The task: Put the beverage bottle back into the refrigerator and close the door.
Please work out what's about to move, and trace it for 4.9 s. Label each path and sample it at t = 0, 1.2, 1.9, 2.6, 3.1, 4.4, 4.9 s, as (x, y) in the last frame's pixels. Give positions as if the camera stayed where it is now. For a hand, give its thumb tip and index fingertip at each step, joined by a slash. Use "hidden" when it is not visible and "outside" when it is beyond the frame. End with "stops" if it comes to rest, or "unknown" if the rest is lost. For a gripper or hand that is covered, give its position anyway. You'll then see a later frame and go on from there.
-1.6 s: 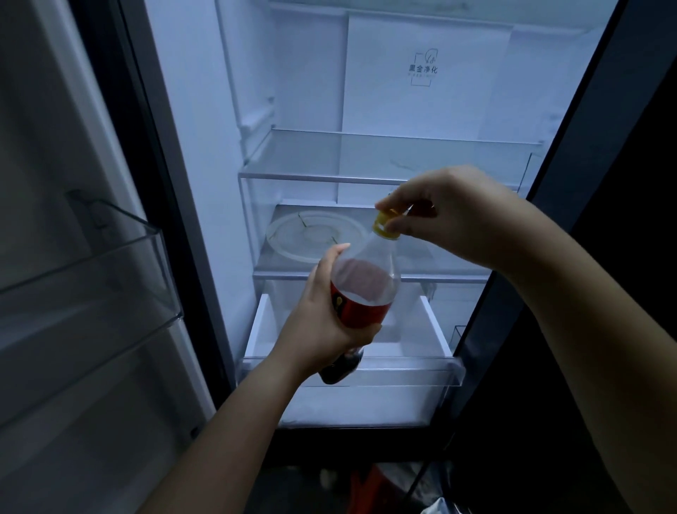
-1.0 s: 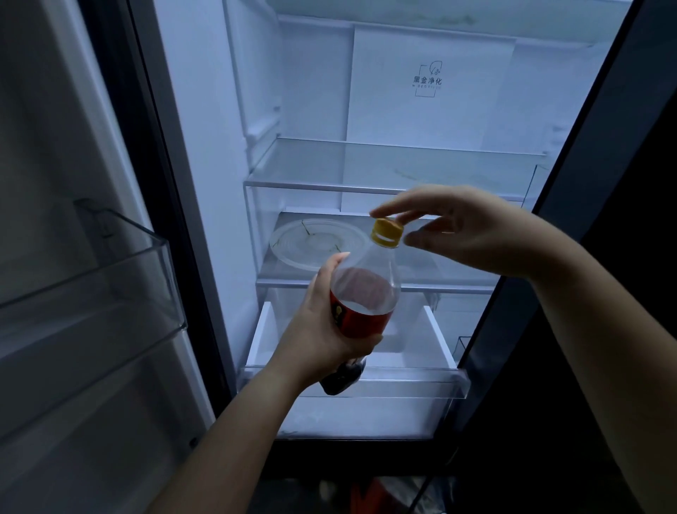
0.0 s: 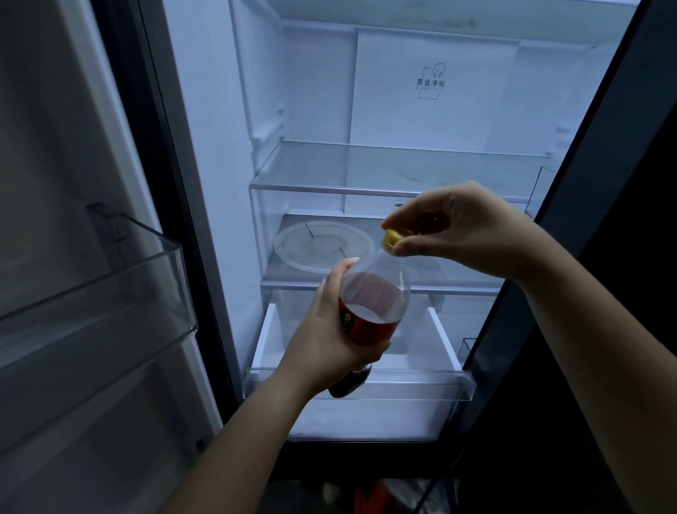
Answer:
cola bottle with red label: (369, 317) (372, 321) (364, 320) (354, 301) (348, 335) (349, 364) (347, 321)
yellow bottle cap: (396, 241) hidden hidden (419, 246) (409, 313) (400, 357) hidden
left hand: (395, 340)/(358, 258) (394, 352)/(368, 263) (391, 345)/(355, 261) (369, 326)/(375, 245) (353, 353)/(373, 296) (374, 346)/(370, 315) (340, 395)/(333, 359)
right hand: (391, 254)/(379, 229) (378, 224)/(403, 241) (378, 211)/(405, 229) (419, 372)/(421, 374) (421, 365)/(422, 368) stops

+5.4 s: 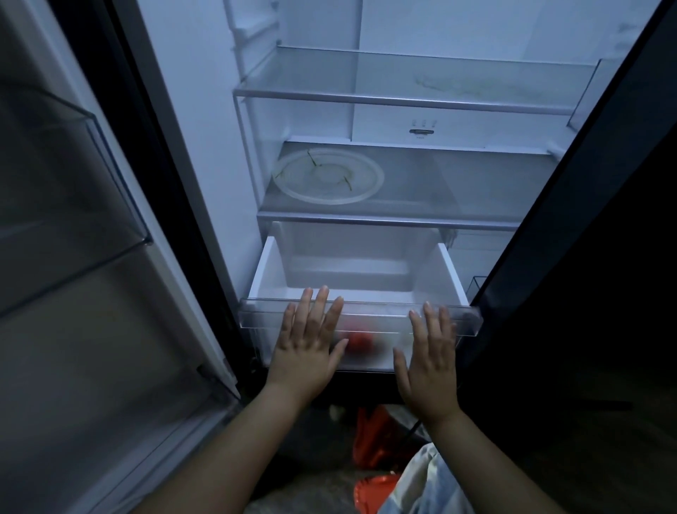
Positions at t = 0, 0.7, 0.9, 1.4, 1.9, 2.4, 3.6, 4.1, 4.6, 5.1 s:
clear refrigerator drawer: (361, 320) (360, 271) (358, 256) (356, 247) (370, 262) (370, 262) (370, 262) (370, 262) hidden hidden
dark refrigerator door: (79, 307) (79, 307) (79, 307) (79, 307) (79, 307) (79, 307) outside outside outside (339, 469)
left hand: (342, 335)/(334, 291) (343, 285)/(340, 241) (339, 272)/(339, 227) (340, 266)/(335, 224) (340, 276)/(336, 235) (220, 399)/(228, 370) outside outside outside outside
right hand: (399, 342)/(414, 309) (387, 293)/(411, 257) (385, 283)/(406, 246) (386, 283)/(401, 234) (395, 284)/(399, 237) (282, 370)/(275, 332) outside outside outside outside

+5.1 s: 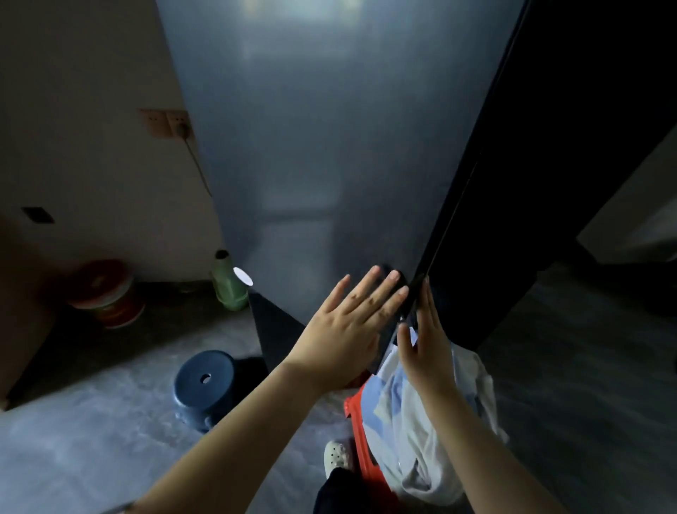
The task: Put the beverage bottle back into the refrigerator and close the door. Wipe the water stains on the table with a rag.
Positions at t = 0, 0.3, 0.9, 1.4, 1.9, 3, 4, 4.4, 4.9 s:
dark refrigerator door: (344, 170) (344, 129) (335, 88) (315, 84) (312, 74) hidden hidden hidden hidden
left hand: (374, 327)/(399, 286) (359, 269)/(374, 217) (359, 234)/(364, 177) (353, 215)/(360, 166) (225, 217)/(204, 189) unknown
right hand: (401, 314)/(416, 282) (420, 279)/(445, 248) (375, 220)/(405, 182) (371, 197)/(400, 158) (254, 199)/(263, 166) unknown

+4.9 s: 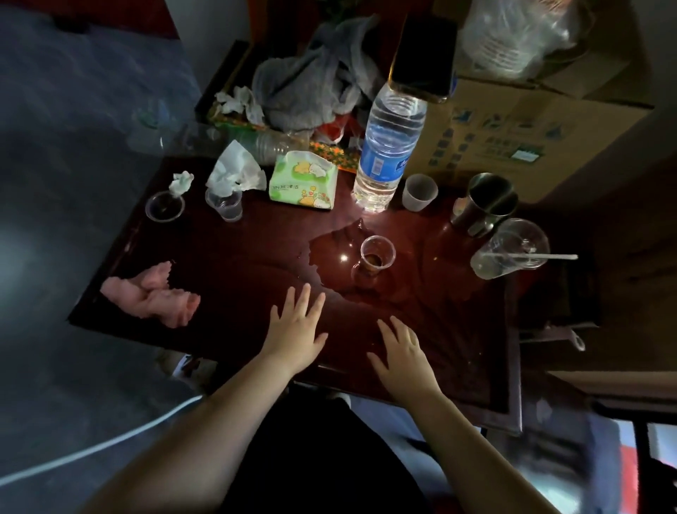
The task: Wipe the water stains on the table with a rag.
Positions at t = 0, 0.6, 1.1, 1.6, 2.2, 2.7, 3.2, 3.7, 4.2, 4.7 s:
small clear plastic cup with dark drink: (376, 256) (376, 256) (373, 254) (388, 263) (427, 267) (488, 302) stops
pink rag: (151, 297) (151, 297) (151, 297) (151, 297) (151, 297) (151, 297) (151, 297) (151, 297) (152, 293) (200, 278)
left hand: (327, 330)/(321, 289) (319, 337)/(318, 295) (318, 336)/(315, 295) (319, 337)/(316, 295) (321, 339)/(318, 296) (320, 340)/(319, 296) (322, 340)/(318, 295) (267, 333)/(257, 290) (174, 313)/(148, 286) (214, 303)/(205, 283)
right hand: (368, 348)/(383, 314) (377, 302)/(389, 278) (366, 264)/(379, 227) (382, 275)/(395, 241) (416, 277)/(440, 238) (477, 311)/(506, 280) (476, 307)/(510, 281) (287, 321)/(287, 285) (226, 325)/(216, 291) (252, 315)/(250, 288)

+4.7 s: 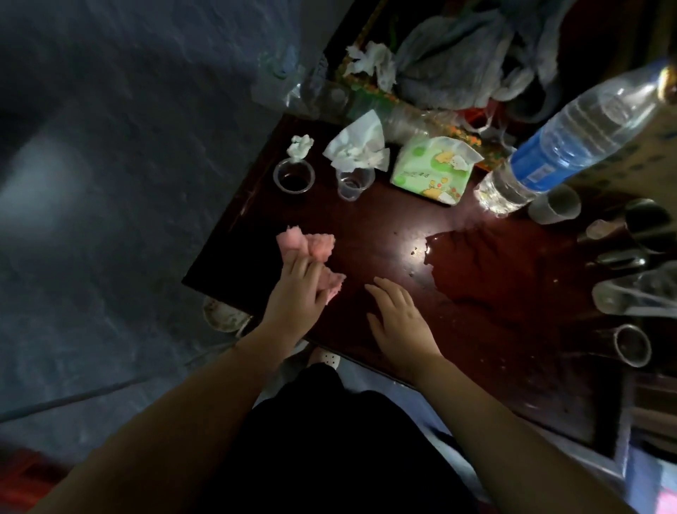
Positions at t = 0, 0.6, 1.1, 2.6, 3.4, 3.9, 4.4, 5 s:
pink rag: (311, 260) (411, 277) (405, 270) (460, 240) (482, 239) (493, 247) (474, 244) (461, 242)
left hand: (326, 290)/(319, 267) (424, 312)/(413, 294) (414, 296)/(406, 253) (461, 243)/(474, 211) (474, 238)/(496, 222) (483, 255)/(493, 226) (401, 277)/(392, 246) (402, 273)/(392, 244)
right hand: (371, 312)/(369, 282) (460, 372)/(479, 349) (483, 348)/(514, 339) (487, 350)/(509, 340) (486, 350)/(509, 340) (488, 351)/(509, 339) (488, 348)/(512, 336) (470, 243)/(461, 229)

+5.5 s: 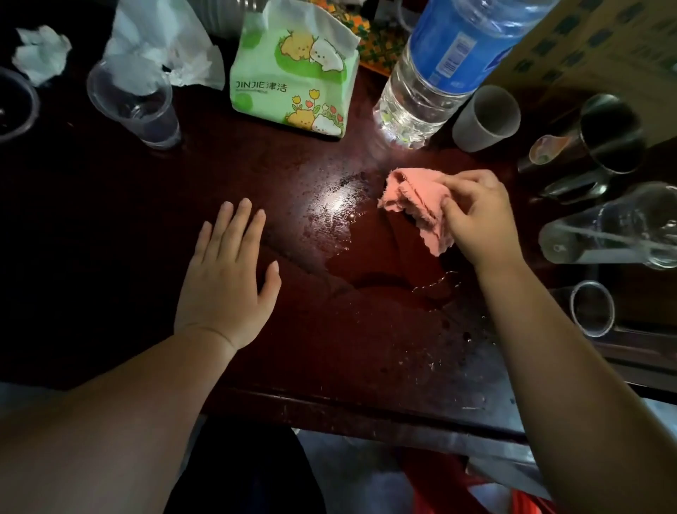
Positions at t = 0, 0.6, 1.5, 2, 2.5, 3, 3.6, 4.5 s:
pink rag: (423, 203) (445, 232) (431, 241) (419, 236) (392, 233) (386, 211) (371, 206) (378, 243)
right hand: (444, 196)/(434, 177) (464, 242)/(478, 222) (445, 247)/(462, 218) (430, 231)/(437, 199) (408, 241)/(382, 210) (411, 221)/(404, 176) (378, 188)/(397, 180) (380, 271)/(396, 237)

